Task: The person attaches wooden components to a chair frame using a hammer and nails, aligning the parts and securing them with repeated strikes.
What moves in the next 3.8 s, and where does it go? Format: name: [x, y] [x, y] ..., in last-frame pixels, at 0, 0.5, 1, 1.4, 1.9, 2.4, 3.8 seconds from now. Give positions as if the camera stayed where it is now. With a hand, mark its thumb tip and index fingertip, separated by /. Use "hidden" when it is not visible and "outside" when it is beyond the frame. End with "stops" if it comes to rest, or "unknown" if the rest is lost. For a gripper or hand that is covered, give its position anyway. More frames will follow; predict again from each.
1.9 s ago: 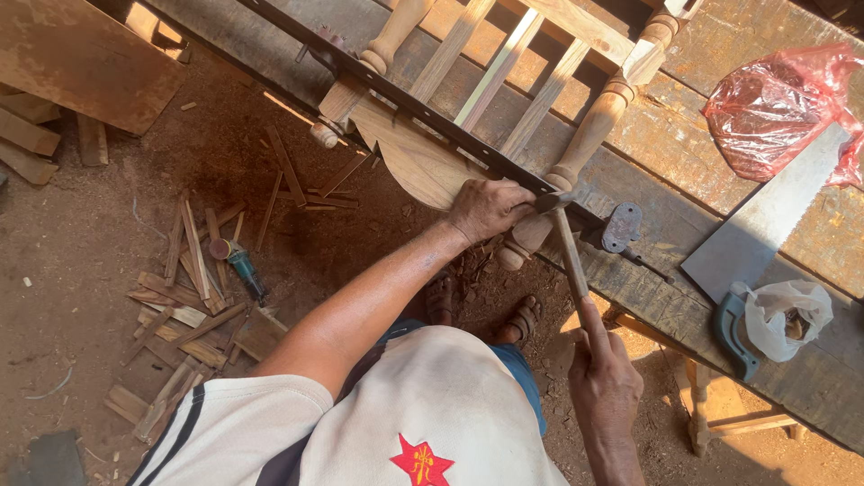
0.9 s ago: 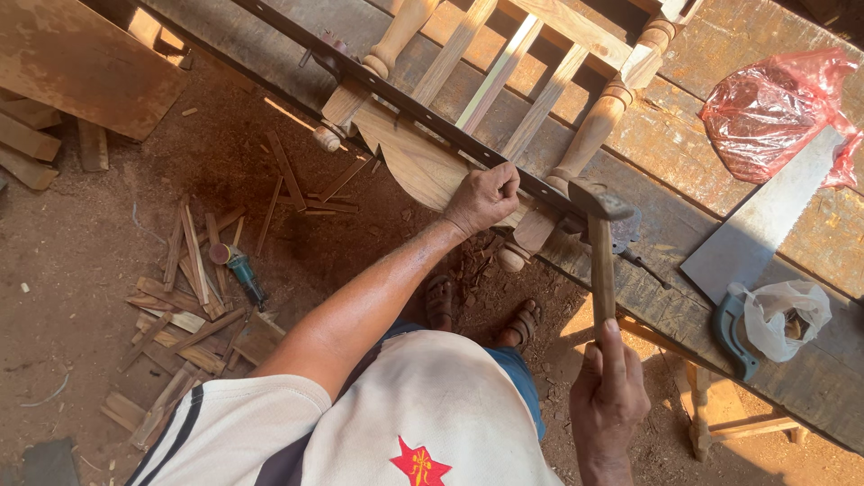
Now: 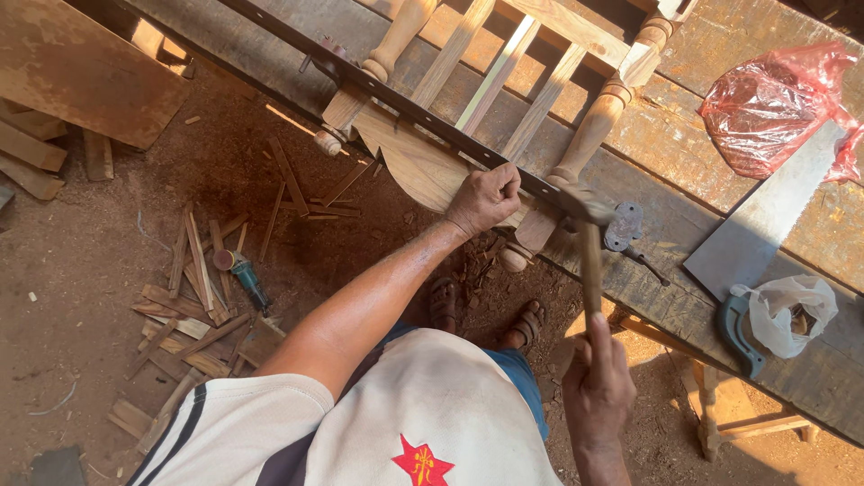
hammer with wooden handle: [590, 263] [560, 259] [563, 255] [557, 260] [557, 262] [563, 270] [552, 277]
small bunch of nails: hidden hidden hidden hidden [458, 243] [414, 292] hidden
left hand: [512, 192]/[509, 190] [512, 191]/[507, 190] [513, 188]/[509, 186] [511, 192]/[508, 192] [462, 218]/[466, 229] [425, 270]/[428, 271] [437, 275]/[448, 268]
right hand: [579, 337]/[600, 307] [570, 336]/[580, 303] [570, 337]/[581, 305] [566, 341]/[577, 307] [563, 335]/[577, 301] [552, 326]/[572, 299] [556, 325]/[571, 301]

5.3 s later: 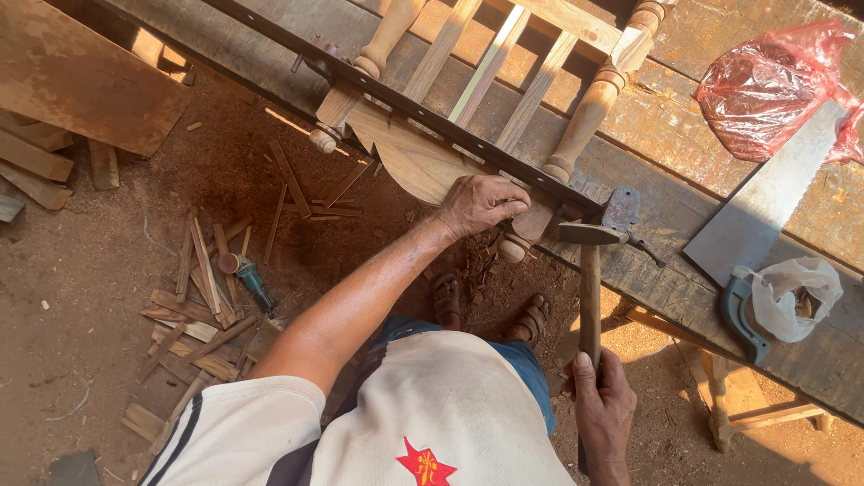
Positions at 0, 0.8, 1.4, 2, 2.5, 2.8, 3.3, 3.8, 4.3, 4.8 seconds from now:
hammer with wooden handle: [590, 297] [582, 275] [575, 258] [565, 256] [597, 257] [578, 253] [592, 252] [618, 267] [671, 272] [572, 307]
left hand: [527, 209]/[524, 204] [524, 214]/[523, 205] [527, 215]/[523, 209] [527, 216]/[524, 209] [508, 202]/[507, 199] [510, 204]/[510, 202] [507, 200]/[506, 199] [507, 201]/[504, 196] [507, 200]/[504, 196] [483, 215]/[480, 213]
right hand: [581, 359]/[580, 353] [580, 340]/[600, 316] [581, 334]/[596, 300] [578, 335]/[587, 301] [598, 338]/[616, 307] [592, 331]/[602, 297] [596, 338]/[613, 302] [602, 341]/[627, 321] [627, 348]/[663, 324] [566, 354]/[570, 344]

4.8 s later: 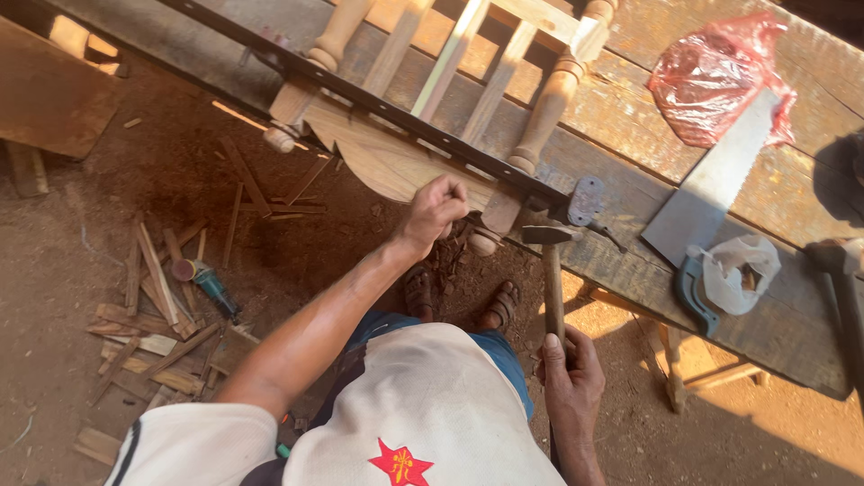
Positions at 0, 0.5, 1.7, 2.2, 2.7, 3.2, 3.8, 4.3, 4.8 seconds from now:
hammer with wooden handle: [553, 290] [662, 260] [609, 247] [609, 247] [639, 242] [626, 232] [665, 210] [661, 219] [565, 224]
small bunch of nails: hidden hidden [470, 290] [428, 282] [415, 235] [429, 222] [413, 199] hidden hidden
left hand: [463, 206]/[459, 204] [396, 266]/[402, 262] [469, 270]/[471, 260] [428, 253]/[432, 248] [406, 225]/[414, 219] [423, 223]/[430, 208] [404, 190]/[410, 185] [287, 23]/[291, 16] [261, 43]/[270, 45]
right hand: [552, 339]/[555, 329] [648, 309]/[665, 302] [693, 186]/[739, 184] [712, 185]/[732, 183] [643, 275]/[657, 277] [617, 276]/[642, 267] [651, 265]/[661, 267] [599, 282]/[611, 293] unknown

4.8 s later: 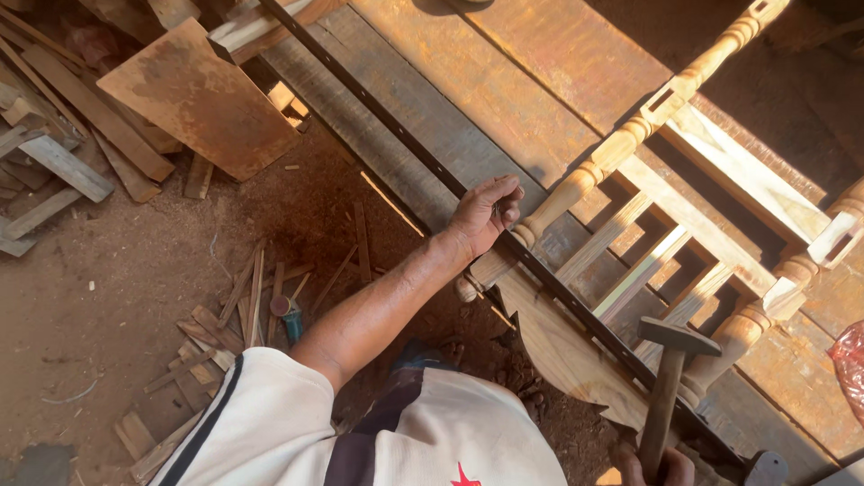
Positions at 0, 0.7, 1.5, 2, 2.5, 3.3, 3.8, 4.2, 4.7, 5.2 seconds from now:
hammer with wooden handle: [704, 439] [564, 386] [551, 339] [539, 324] [536, 318] [537, 316] [550, 316] [554, 320] [527, 320] [522, 318]
left hand: [508, 187]/[511, 189] [503, 260]/[502, 257] [500, 269]/[501, 264] [504, 273]/[502, 267] [505, 273]/[503, 266] [504, 272]/[501, 266] [477, 257]/[479, 258] stops

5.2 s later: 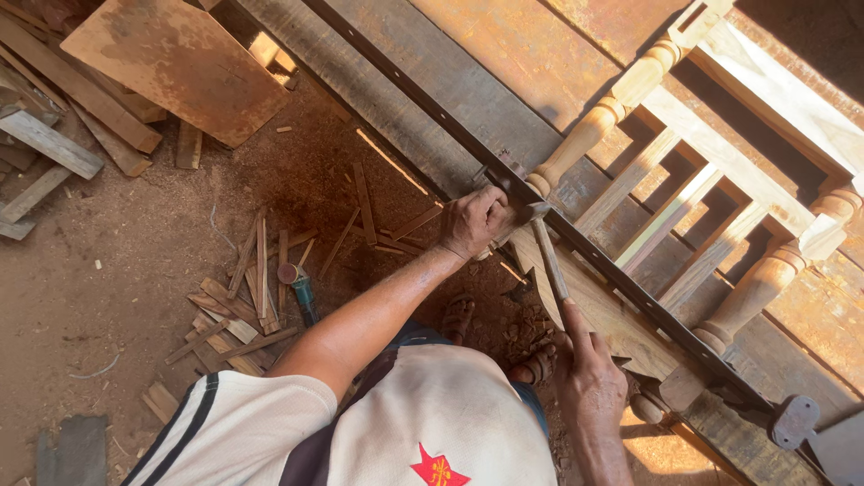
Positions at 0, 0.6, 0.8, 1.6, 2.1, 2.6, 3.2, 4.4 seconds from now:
hammer with wooden handle: [551, 262] [580, 259] [551, 261] [546, 267] [555, 265] [618, 318] [642, 339] [631, 335]
small bunch of nails: hidden hidden hidden hidden hidden [492, 255] [540, 297] hidden
left hand: [500, 200]/[500, 199] [498, 200]/[499, 198] [498, 200]/[500, 198] [497, 200]/[500, 200] [498, 197]/[501, 198] [488, 229]/[498, 227] [516, 238]/[569, 263] [510, 229]/[511, 231]
right hand: [563, 337]/[576, 305] [572, 341]/[590, 309] [565, 332]/[576, 299] [560, 335]/[573, 303] [573, 338]/[580, 303] [631, 364]/[651, 338] [558, 317]/[567, 311] [645, 378]/[670, 359]

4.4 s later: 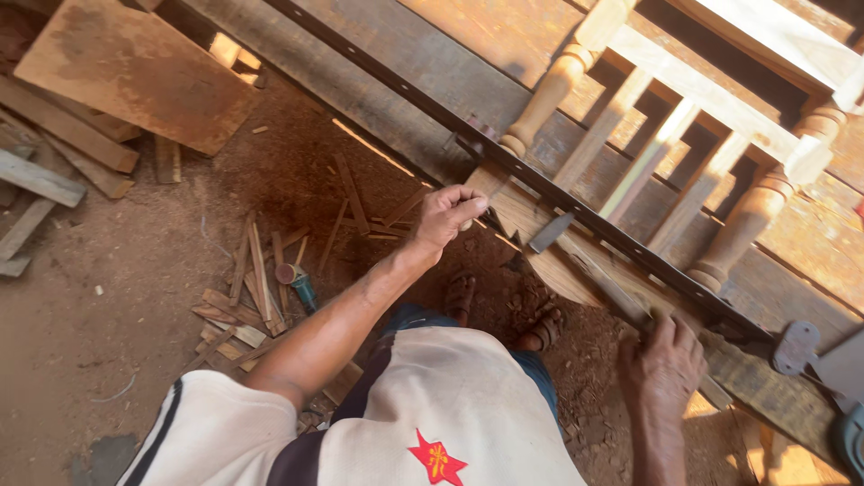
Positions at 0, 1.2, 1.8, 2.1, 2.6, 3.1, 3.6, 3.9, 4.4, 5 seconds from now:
hammer with wooden handle: [614, 293] [571, 263] [536, 249] [534, 250] [549, 239] [538, 248] [537, 246] [532, 250] [542, 244] [561, 241]
left hand: [481, 203]/[483, 205] [485, 198]/[486, 193] [489, 202]/[489, 192] [490, 201]/[489, 193] [488, 201]/[490, 193] [478, 193]/[474, 175] [457, 184]/[465, 175] stops
right hand: [631, 333]/[653, 311] [565, 338]/[578, 325] [551, 310]/[572, 310] [553, 303]/[573, 312] [558, 305]/[576, 315] [556, 305]/[575, 313] [558, 306]/[578, 322] [558, 303]/[577, 317] stops

